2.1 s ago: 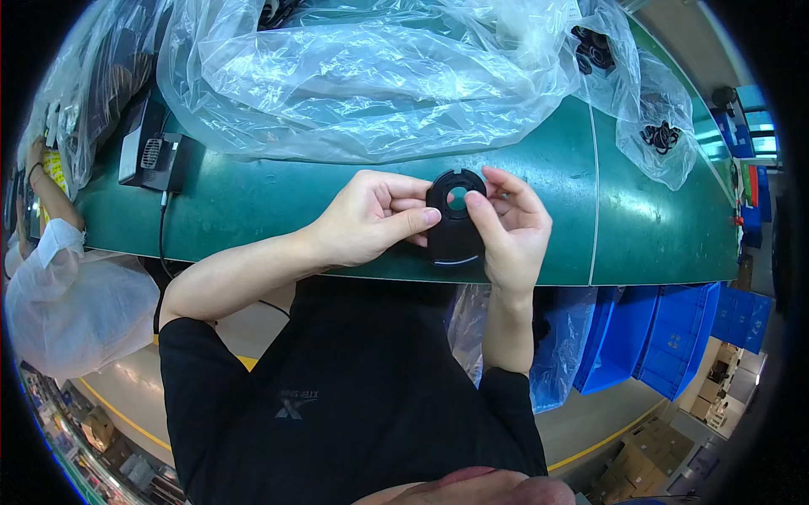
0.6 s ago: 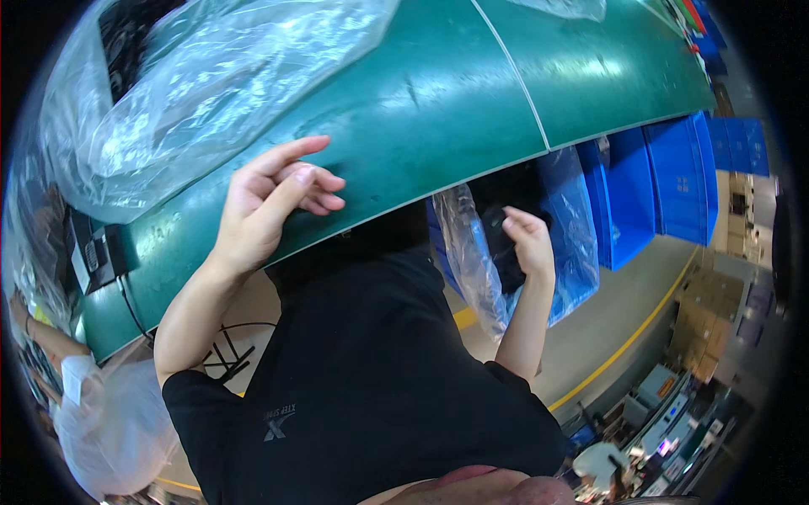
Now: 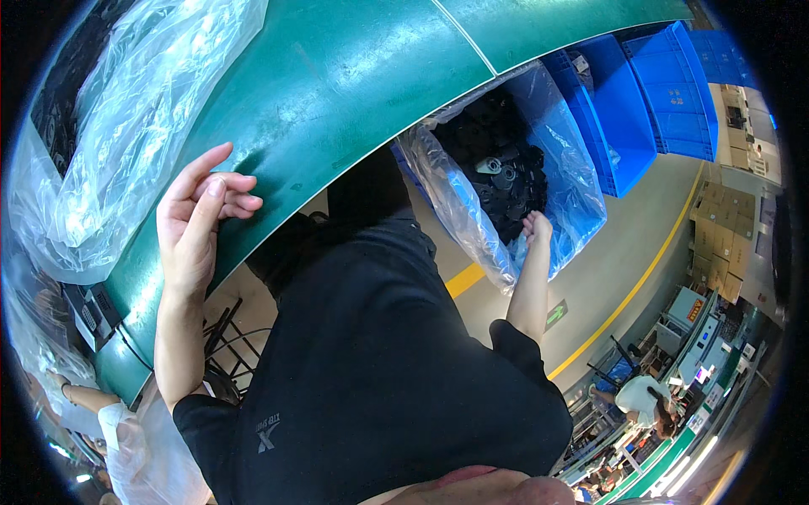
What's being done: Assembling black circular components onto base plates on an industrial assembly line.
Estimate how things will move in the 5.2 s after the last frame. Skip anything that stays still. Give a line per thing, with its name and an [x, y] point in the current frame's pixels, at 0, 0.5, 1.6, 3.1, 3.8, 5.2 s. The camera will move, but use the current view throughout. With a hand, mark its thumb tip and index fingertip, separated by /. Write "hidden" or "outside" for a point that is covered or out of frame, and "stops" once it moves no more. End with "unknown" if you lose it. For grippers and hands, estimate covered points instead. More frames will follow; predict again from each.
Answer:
black base plate: hidden hidden hidden [204, 148] [205, 168] [231, 172]
black round disc with hole: hidden hidden hidden [200, 110] [185, 143] [218, 151]
left hand: [217, 180]/[228, 146] [244, 188]/[261, 155] [184, 166]/[177, 132] [172, 150]/[190, 113] [170, 166]/[187, 131] [202, 162]/[220, 141]
right hand: [531, 212]/[528, 213] [497, 132]/[475, 101] unknown

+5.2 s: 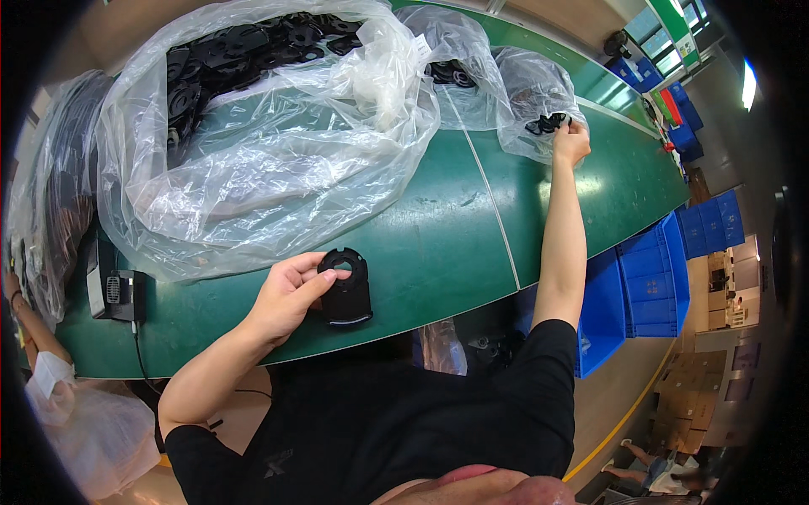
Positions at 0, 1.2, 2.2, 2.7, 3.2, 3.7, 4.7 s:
black C-shaped ring: [560, 122] [405, 248] [356, 264] [347, 264] [350, 267] [352, 273] [345, 267]
left hand: [333, 270]/[342, 259] [331, 262]/[345, 254] [331, 268]/[354, 253] [338, 270]/[354, 250] [337, 271]/[354, 262] [342, 284]/[354, 272] [341, 285]/[348, 259]
right hand: [563, 121]/[567, 123] [429, 255]/[425, 243] [363, 283]/[361, 235] [357, 284]/[352, 241] [353, 268]/[353, 234] [350, 268]/[347, 259] [357, 278]/[355, 248]

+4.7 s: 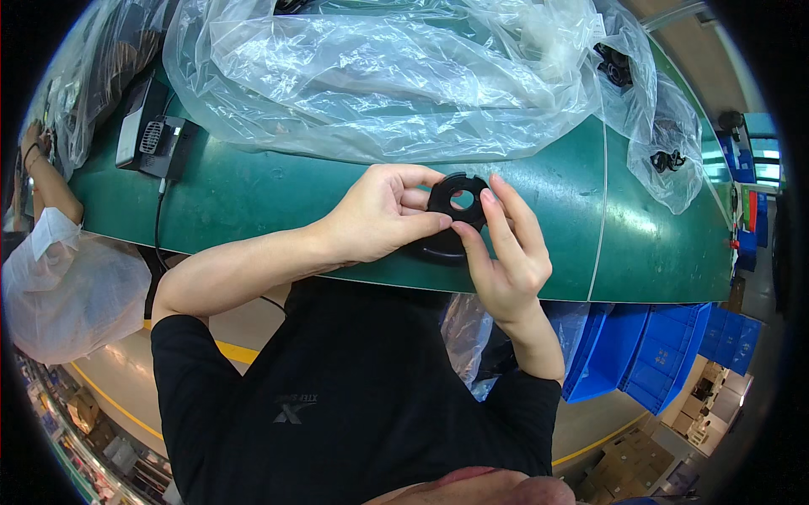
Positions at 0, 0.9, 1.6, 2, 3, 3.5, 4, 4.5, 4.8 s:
black base plate: [449, 225] [451, 218] [442, 245] [422, 245] [450, 237] [447, 224] [446, 220] [451, 240] [446, 240]
black round disc with hole: [461, 199] [461, 200] [443, 217] [445, 215] [451, 211] hidden hidden hidden hidden
black C-shaped ring: [460, 201] [460, 201] [443, 214] [445, 213] [451, 208] [454, 205] [457, 201] [448, 211] hidden
left hand: [448, 219]/[462, 193] [445, 223]/[459, 192] [453, 235]/[470, 201] [442, 215]/[451, 207] [450, 208]/[465, 190] [445, 220]/[462, 192] [443, 217]/[460, 187] [447, 218]/[464, 193] [444, 216]/[458, 199]
right hand: [466, 219]/[488, 187] [467, 220]/[485, 205] [470, 227]/[478, 222] [454, 226]/[455, 213] [473, 210]/[474, 198] [468, 210]/[483, 191] [469, 210]/[485, 193] [474, 220]/[480, 212] [469, 218]/[477, 214]

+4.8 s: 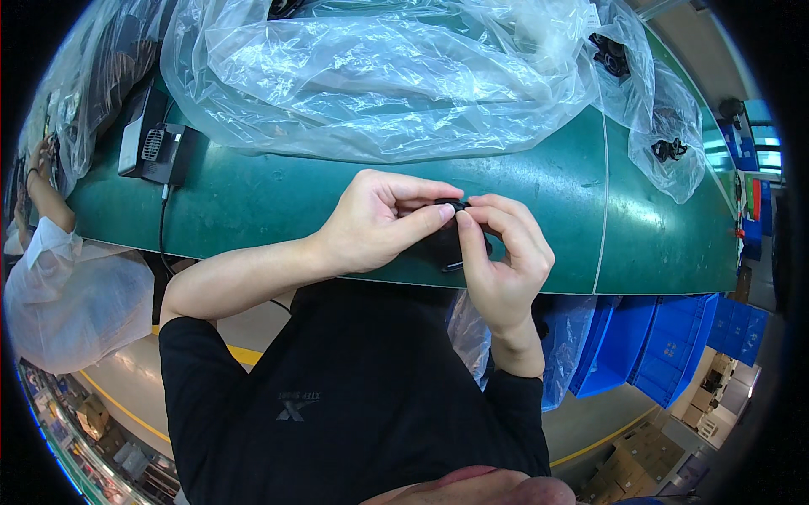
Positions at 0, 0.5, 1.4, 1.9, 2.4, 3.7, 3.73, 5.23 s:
black base plate: [446, 236] [446, 240] [457, 252] [471, 246] [471, 243] [467, 252] [470, 254] hidden
black round disc with hole: hidden hidden [452, 232] [473, 223] [475, 219] [470, 231] [474, 235] hidden
left hand: [443, 212]/[458, 195] [443, 212]/[457, 200] [448, 217]/[465, 191] [455, 230]/[467, 221] [455, 221]/[472, 211] [455, 220]/[464, 227] [457, 228]/[466, 234] [455, 249]/[465, 239]
right hand: [469, 213]/[476, 209] [465, 212]/[470, 198] [470, 215]/[469, 211] [498, 206]/[500, 181] [490, 219]/[513, 179] [482, 249]/[492, 209] [484, 255]/[495, 214] [562, 328]/[559, 301]

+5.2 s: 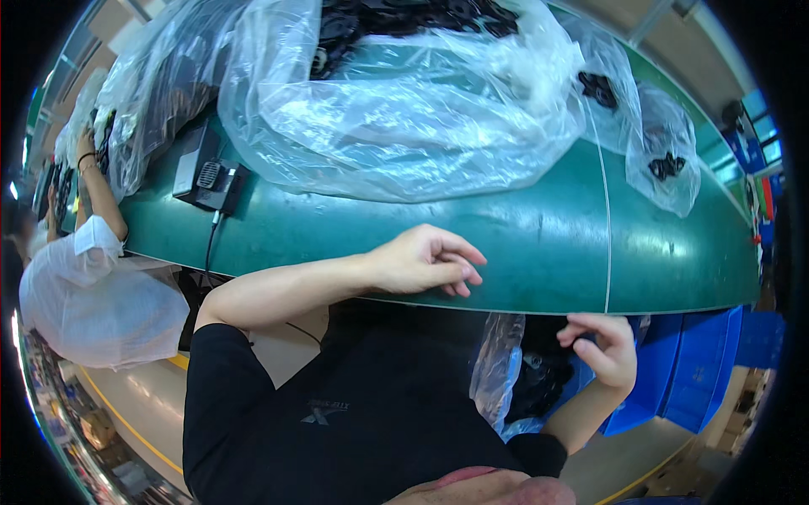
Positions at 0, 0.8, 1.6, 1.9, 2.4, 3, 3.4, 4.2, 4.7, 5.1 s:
black base plate: hidden [499, 28] [493, 28] [498, 6] [425, 173] [442, 195] [453, 209] [453, 229] stops
left hand: [471, 270]/[481, 263] [448, 264]/[467, 247] [447, 268]/[462, 255] [452, 263]/[468, 248] [412, 131]/[439, 138] [437, 183]/[457, 158] [443, 178]/[451, 183] [451, 204]/[458, 207] [452, 206]/[459, 209] [456, 209]/[460, 214]
right hand: [576, 340]/[570, 314] [493, 33]/[513, 34] [498, 36]/[499, 36] [506, 13]/[509, 14] [467, 212]/[456, 194] [457, 242]/[463, 232] [599, 118]/[602, 106] [591, 78]/[608, 75] [598, 80]/[607, 81] [605, 89]/[614, 89]

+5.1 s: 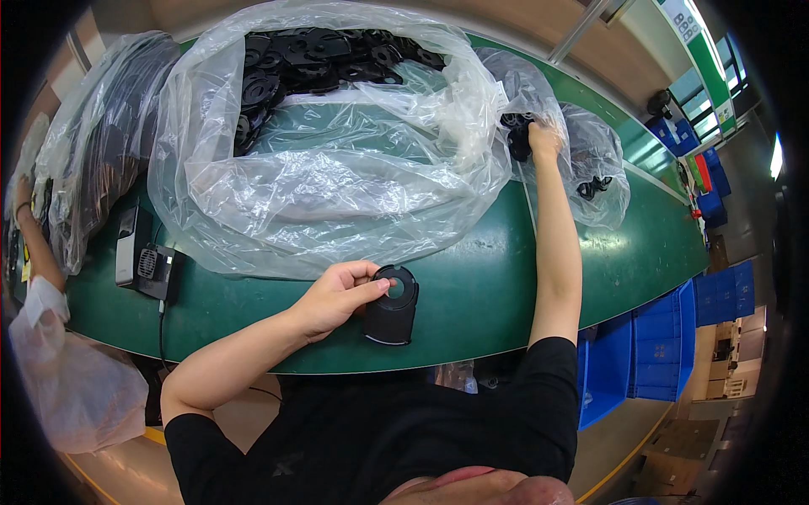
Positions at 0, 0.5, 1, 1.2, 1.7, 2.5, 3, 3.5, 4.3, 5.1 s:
black round disc with hole: hidden [506, 156] [394, 267] [392, 269] [392, 284] [399, 293] [398, 286] [393, 284] [401, 286] [400, 292]
black C-shaped ring: hidden hidden hidden hidden hidden [590, 186] [484, 275] [461, 290] [407, 288] [402, 293]
left hand: [389, 282]/[394, 284] [376, 268]/[387, 269] [376, 268]/[400, 266] [382, 275]/[398, 268] [384, 288]/[393, 281] [391, 292]/[400, 293] [389, 286]/[401, 287] [382, 282]/[395, 278] [386, 291]/[408, 280] [390, 290]/[407, 287]
right hand: [529, 120]/[538, 118] [516, 156]/[515, 145] [409, 299]/[400, 285] [402, 302]/[395, 289] [415, 284]/[409, 271] [587, 189]/[590, 189] [490, 287]/[493, 282] [459, 304]/[475, 274] [409, 304]/[417, 270] [405, 300]/[413, 267]

